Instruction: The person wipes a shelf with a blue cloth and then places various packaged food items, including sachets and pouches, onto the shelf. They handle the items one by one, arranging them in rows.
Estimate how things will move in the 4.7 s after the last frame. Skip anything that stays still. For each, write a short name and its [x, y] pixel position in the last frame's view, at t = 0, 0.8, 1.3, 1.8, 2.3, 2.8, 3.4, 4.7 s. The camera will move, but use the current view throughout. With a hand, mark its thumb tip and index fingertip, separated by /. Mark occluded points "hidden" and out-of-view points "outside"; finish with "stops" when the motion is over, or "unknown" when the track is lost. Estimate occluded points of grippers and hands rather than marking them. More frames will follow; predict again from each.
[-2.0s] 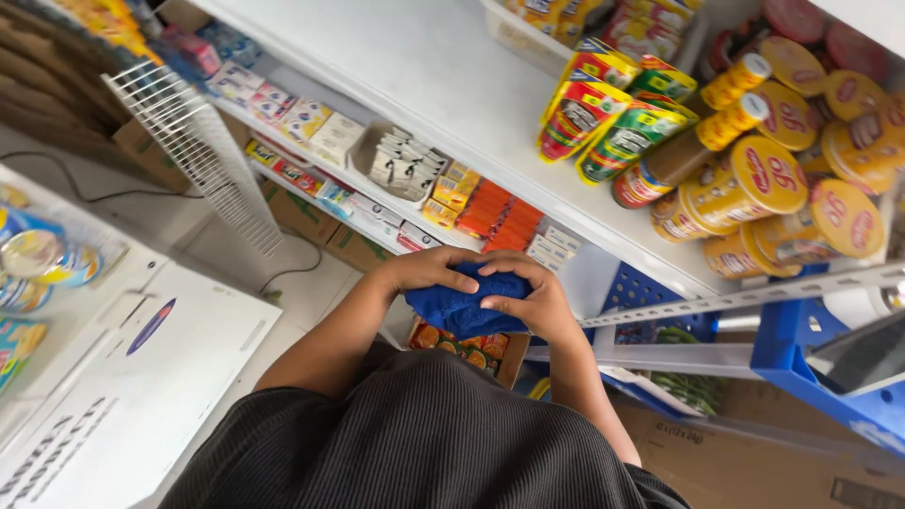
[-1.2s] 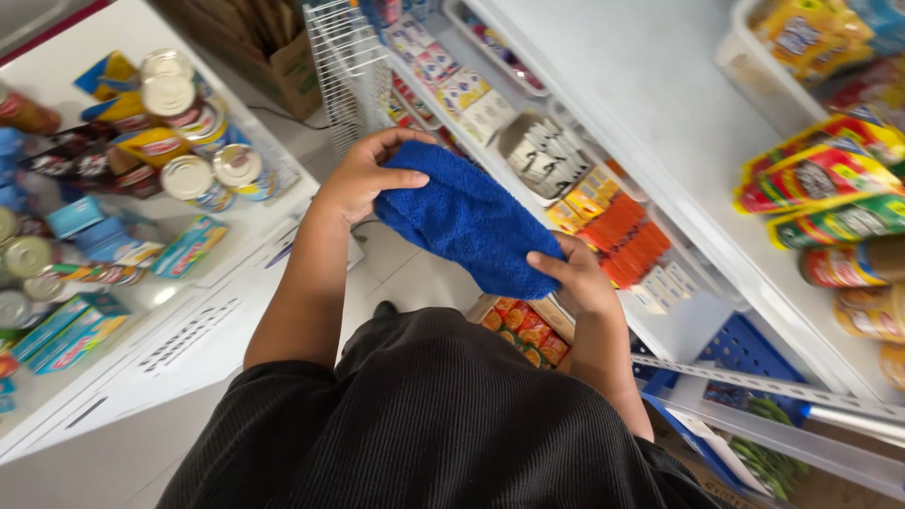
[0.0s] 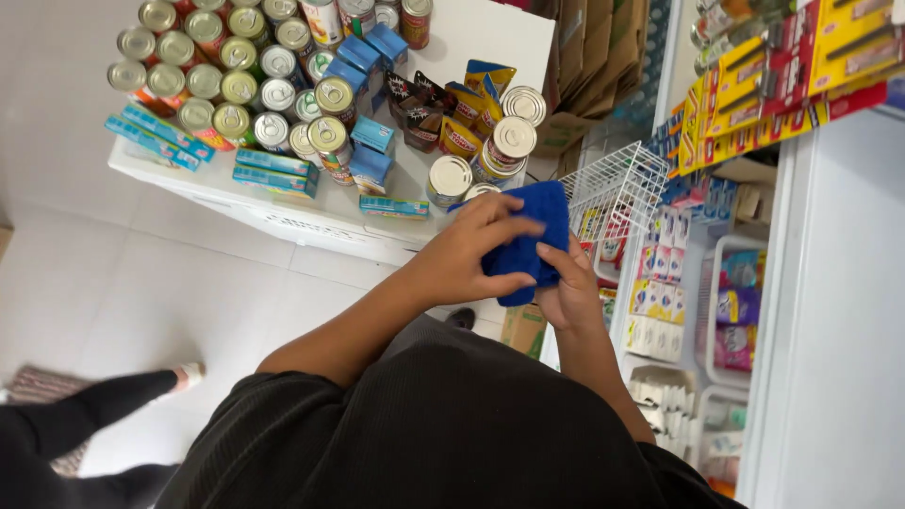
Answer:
blue cloth: [526, 240] [309, 56] [289, 43] [307, 49] [317, 89] [468, 270] outside outside
black and red sauce pouch: [421, 124] [421, 124] [408, 149] [407, 153] [432, 136] [529, 238] outside outside
left hand: [532, 283]/[538, 231] [330, 79]/[290, 6] [306, 74]/[282, 7] [322, 81]/[310, 16] [307, 117]/[358, 84] [458, 275]/[510, 258] outside outside
right hand: [543, 250]/[546, 223] [421, 140]/[414, 121] [405, 128]/[397, 104] [404, 113]/[401, 107] [429, 89]/[433, 79] [518, 236]/[528, 222] outside outside

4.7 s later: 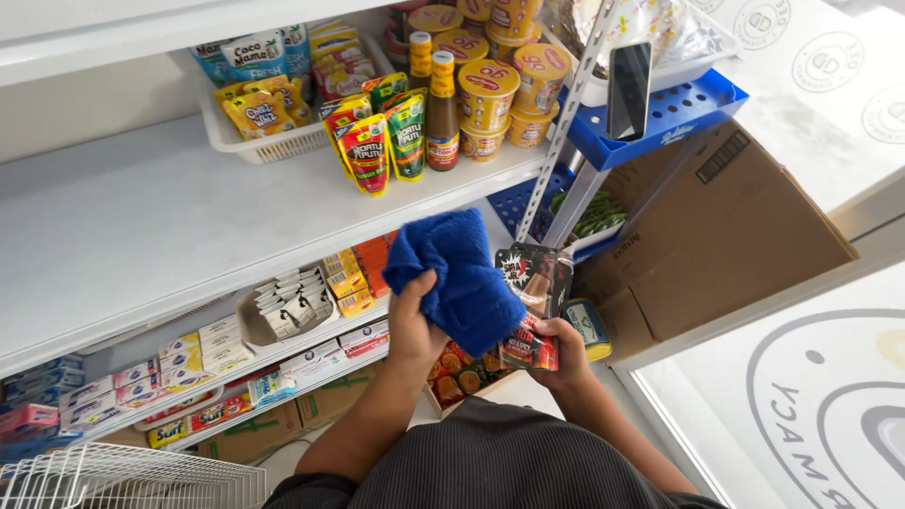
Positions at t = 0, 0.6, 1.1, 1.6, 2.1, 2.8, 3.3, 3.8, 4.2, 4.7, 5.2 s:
blue cloth: [455, 279] [599, 275] [580, 237] [534, 263] [469, 266] [559, 260] [474, 267] [417, 333] [366, 323] [293, 269] [249, 205]
black and red sauce pouch: [527, 304] [568, 289] [605, 276] [571, 238] [492, 235] [510, 286] [523, 323] [483, 305] [436, 308] [341, 266] [282, 158]
black and red sauce pouch: [556, 283] [598, 264] [636, 247] [609, 213] [604, 221] [574, 229] [526, 250] [475, 241] [418, 242] [414, 228] [399, 243]
left hand: [439, 276]/[425, 255] [632, 336]/[630, 260] [604, 250]/[586, 204] [576, 277]/[547, 241] [510, 263]/[478, 247] [594, 294]/[564, 230] [479, 267]/[463, 248] [398, 296]/[389, 270] [390, 289]/[391, 271] [305, 237]/[298, 227] [271, 159]/[271, 150]
right hand: [539, 325]/[513, 312] [596, 324]/[591, 269] [608, 277]/[604, 262] [582, 255]/[579, 234] [598, 223]/[592, 205] [541, 286]/[536, 253] [531, 314]/[521, 289] [492, 280]/[478, 280] [437, 276]/[423, 284] [405, 229]/[393, 225] [412, 246]/[397, 241]

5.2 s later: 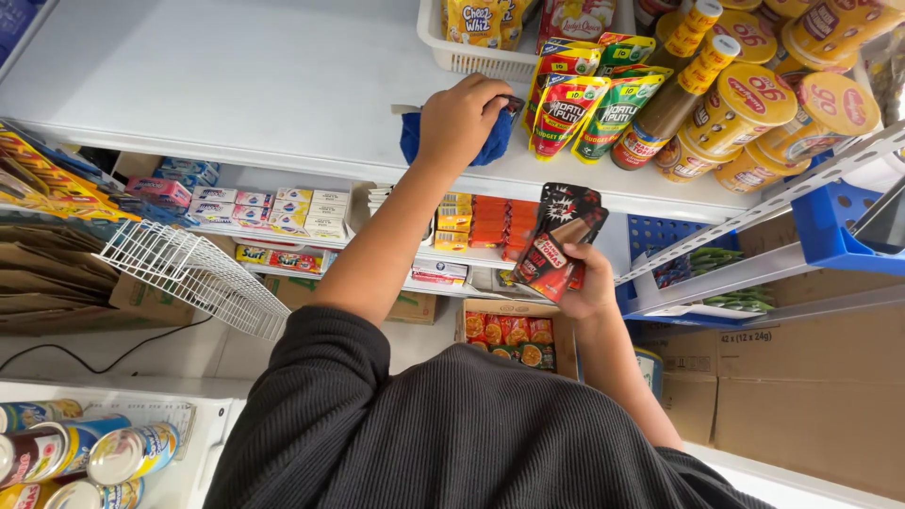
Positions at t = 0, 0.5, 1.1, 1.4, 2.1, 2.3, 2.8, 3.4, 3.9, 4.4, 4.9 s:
blue cloth: [455, 137] [477, 136] [601, 237] [626, 216] [550, 290] [532, 285] [493, 227] [377, 213] [403, 213] [373, 114] [394, 105]
black and red sauce pouch: [559, 240] [550, 233] [607, 184] [620, 271] [593, 272] [565, 265] [536, 241] [487, 229] [463, 226] [434, 118] [457, 109]
black and red sauce pouch: hidden hidden hidden hidden [672, 228] [649, 242] [584, 209] [519, 175] [501, 180] [527, 204] [522, 204]
left hand: [500, 102]/[506, 94] [512, 102]/[519, 56] [632, 302]/[649, 240] [646, 240]/[640, 183] [600, 304]/[567, 250] [577, 290]/[526, 251] [505, 252]/[467, 192] [317, 158]/[383, 181] [438, 183]/[445, 172] [423, 87]/[420, 85] [452, 90]/[459, 83]
right hand: [572, 252]/[557, 236] [567, 252]/[552, 230] [604, 232]/[589, 217] [630, 250]/[615, 251] [693, 243]/[686, 214] [666, 259]/[653, 221] [502, 292]/[517, 239] [516, 217]/[489, 207] [502, 219]/[487, 212] [523, 206]/[527, 188] [515, 209]/[520, 190]

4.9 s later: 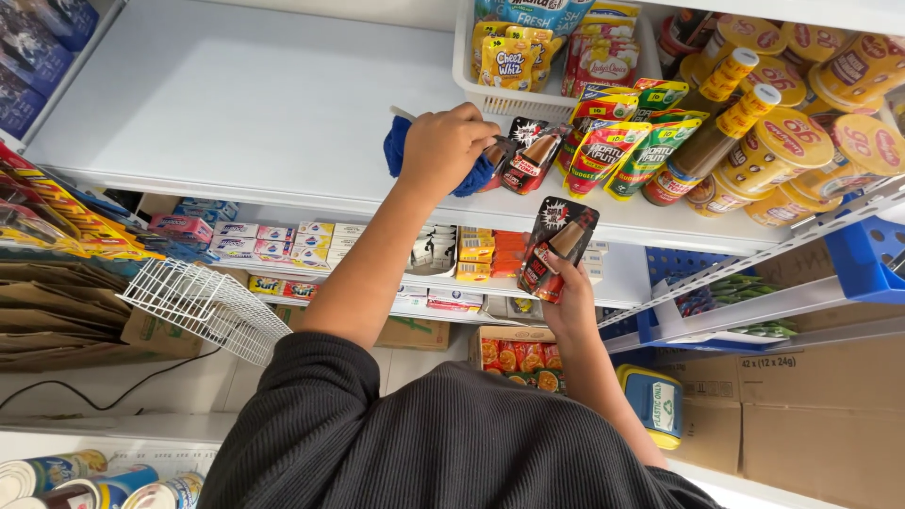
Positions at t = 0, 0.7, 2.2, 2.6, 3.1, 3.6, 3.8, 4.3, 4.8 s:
blue cloth: [431, 156] [479, 173] [499, 227] [511, 233] [574, 264] [483, 242] [544, 269] [471, 278] [472, 331]
black and red sauce pouch: [495, 160] [542, 161] [531, 144] [549, 141] stops
black and red sauce pouch: [556, 249] [565, 257] [584, 249] [579, 246] [568, 220] [524, 284] [565, 262] [594, 272] [512, 290]
left hand: [489, 141]/[496, 134] [534, 156]/[537, 138] [518, 182]/[474, 150] [517, 188]/[490, 185] [613, 302]/[614, 245] [465, 201]/[490, 191] [567, 321]/[564, 228] [469, 252]/[478, 241] [509, 305]/[504, 276]
right hand: [550, 254]/[553, 234] [557, 264]/[559, 246] [582, 248]/[567, 237] [600, 241]/[592, 223] [572, 248]/[545, 237] [547, 262]/[534, 255] [569, 262]/[562, 242] [617, 250]/[614, 245] [534, 272]/[530, 270]

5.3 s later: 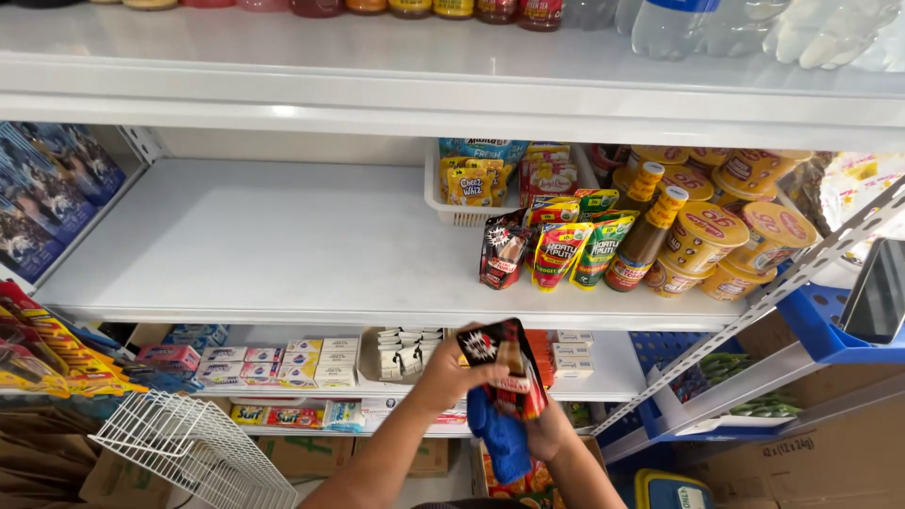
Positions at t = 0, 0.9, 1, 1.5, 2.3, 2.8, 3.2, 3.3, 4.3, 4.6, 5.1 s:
blue cloth: [499, 431] [510, 363] [509, 362] [513, 361] [512, 363] [483, 380] [386, 441] [346, 475] outside outside outside
black and red sauce pouch: [505, 368] [506, 260] [506, 260] [502, 243] [499, 254] stops
left hand: [503, 375]/[501, 346] [506, 297]/[478, 263] [505, 295]/[470, 247] [507, 278]/[478, 242] [502, 274]/[470, 243] [508, 418]/[476, 341] [372, 432]/[350, 405] [306, 480]/[298, 449] outside outside outside
right hand: [522, 386]/[504, 385] [494, 342]/[497, 307] [492, 343]/[497, 306] [491, 339]/[498, 292] [493, 345]/[499, 291] [483, 334]/[480, 347] [398, 428]/[371, 391] [351, 465]/[328, 427] outside outside outside

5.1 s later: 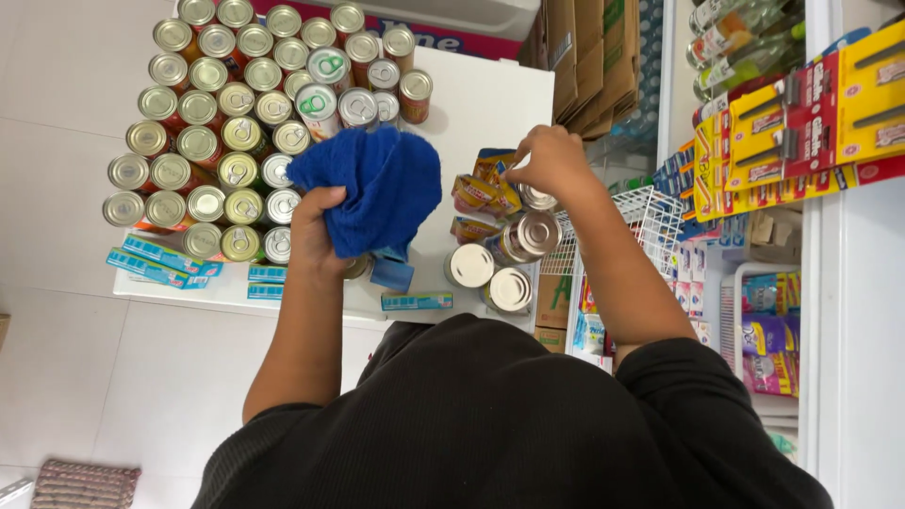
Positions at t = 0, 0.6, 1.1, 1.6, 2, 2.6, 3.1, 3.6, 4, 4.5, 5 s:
blue cloth: [368, 188] [368, 178] [533, 237] [641, 392] [751, 496] outside outside outside outside outside outside
yellow Mang Tomas sauce pouches: [498, 173] [512, 134] [599, 213] [729, 408] outside outside outside outside outside outside outside
left hand: [338, 191]/[353, 164] [346, 183]/[342, 154] [496, 214]/[555, 187] [658, 392]/[680, 373] outside/[793, 467] outside outside outside outside outside outside
right hand: [504, 176]/[519, 167] [536, 123]/[537, 124] [671, 178]/[675, 183] [700, 450]/[751, 389] outside outside outside outside outside outside outside

